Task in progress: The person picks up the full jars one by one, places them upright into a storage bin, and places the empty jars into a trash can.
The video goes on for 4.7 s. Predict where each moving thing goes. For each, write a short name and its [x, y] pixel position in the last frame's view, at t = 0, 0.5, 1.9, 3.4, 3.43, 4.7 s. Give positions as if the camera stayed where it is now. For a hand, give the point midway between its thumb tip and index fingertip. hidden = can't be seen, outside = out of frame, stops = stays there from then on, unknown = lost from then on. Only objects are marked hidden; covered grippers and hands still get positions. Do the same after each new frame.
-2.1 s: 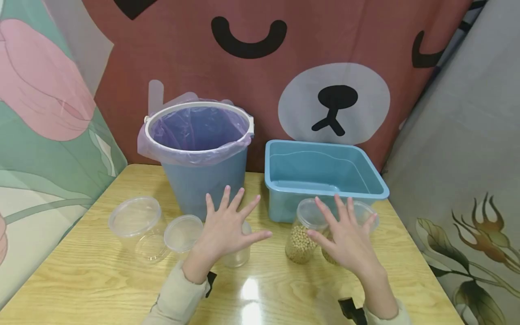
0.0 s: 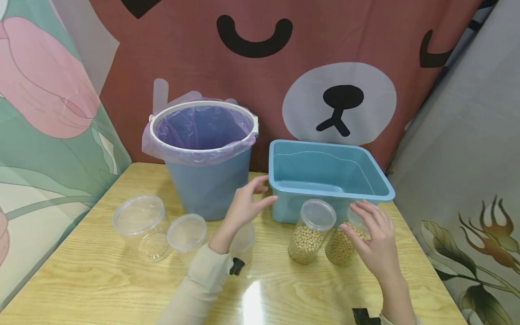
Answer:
clear lidded jar of soybeans: [348, 237] [348, 237] [348, 237] [350, 234] [350, 234] [363, 224]
left hand: [275, 187] [278, 183] [279, 176] stops
right hand: [350, 218] [354, 220] [368, 222] [367, 220] [367, 220] [386, 201]

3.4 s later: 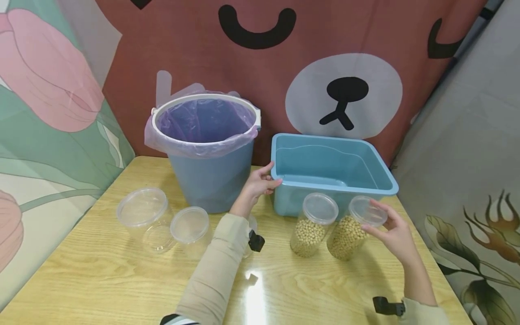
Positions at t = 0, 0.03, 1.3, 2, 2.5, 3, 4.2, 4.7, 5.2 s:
clear lidded jar of soybeans: [353, 229] [353, 229] [366, 219] [387, 189] [392, 160] [380, 149] [353, 172] [347, 179] [352, 181]
right hand: [370, 215] [370, 215] [390, 196] [417, 153] [426, 124] [409, 118] [359, 159] [354, 170] [360, 173]

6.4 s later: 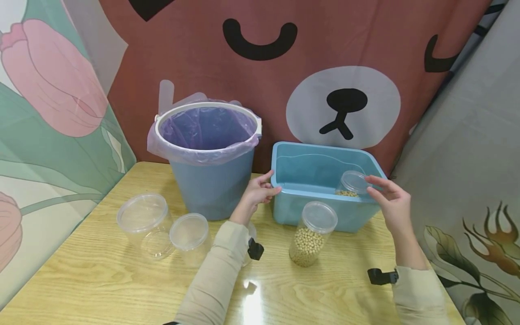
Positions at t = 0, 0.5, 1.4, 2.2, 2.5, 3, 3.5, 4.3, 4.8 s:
clear lidded jar of soybeans: [311, 234] [311, 234] [311, 234] [313, 231] [318, 228] [326, 215] [330, 201] [333, 183] [335, 166]
right hand: [371, 183] [359, 199] [324, 219] [326, 215] [331, 209] [340, 192] [344, 173] [353, 150] [360, 134]

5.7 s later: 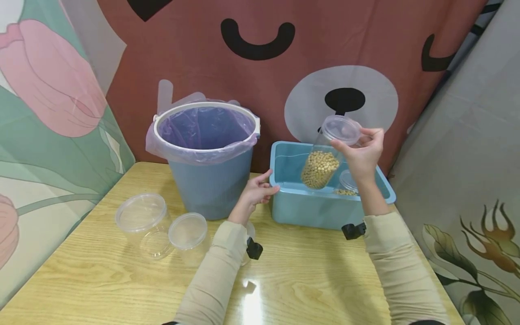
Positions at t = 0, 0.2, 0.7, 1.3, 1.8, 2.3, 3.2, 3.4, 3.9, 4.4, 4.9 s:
clear lidded jar of soybeans: [328, 154] [323, 160] [315, 171] [309, 181] [305, 184] [313, 183] stops
left hand: [278, 178] [278, 178] [278, 178] [278, 178] [278, 178] [278, 178] [273, 177] [273, 177] [272, 180] [270, 186] [269, 193]
right hand: [349, 135] [341, 142] [327, 155] [316, 171] [311, 178] [318, 174] [319, 170] [319, 168] [315, 163] [305, 161] [297, 158]

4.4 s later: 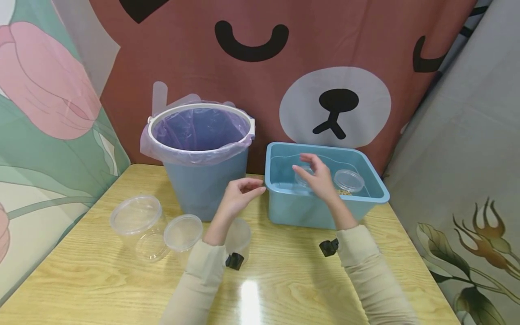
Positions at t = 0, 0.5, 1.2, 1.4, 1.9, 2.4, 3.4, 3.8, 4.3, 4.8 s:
left hand: [265, 187] [264, 194] [254, 202] [251, 205] [237, 212] [217, 214] [196, 216] [179, 217] [141, 220] [118, 224]
right hand: [300, 161] [292, 159] [273, 158] [268, 157] [261, 148] [256, 131] [249, 133] stops

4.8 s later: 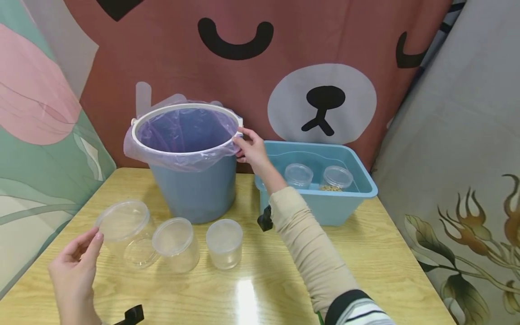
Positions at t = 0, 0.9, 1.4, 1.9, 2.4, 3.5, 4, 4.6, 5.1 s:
large empty clear lidded jar: [131, 236] [131, 236] [135, 232] [131, 230] [121, 226] [103, 197] [95, 173] [89, 143] [98, 105]
left hand: [103, 230] [120, 228] [125, 225] [122, 224] [109, 216] [81, 190] [71, 162] [57, 122] [69, 90]

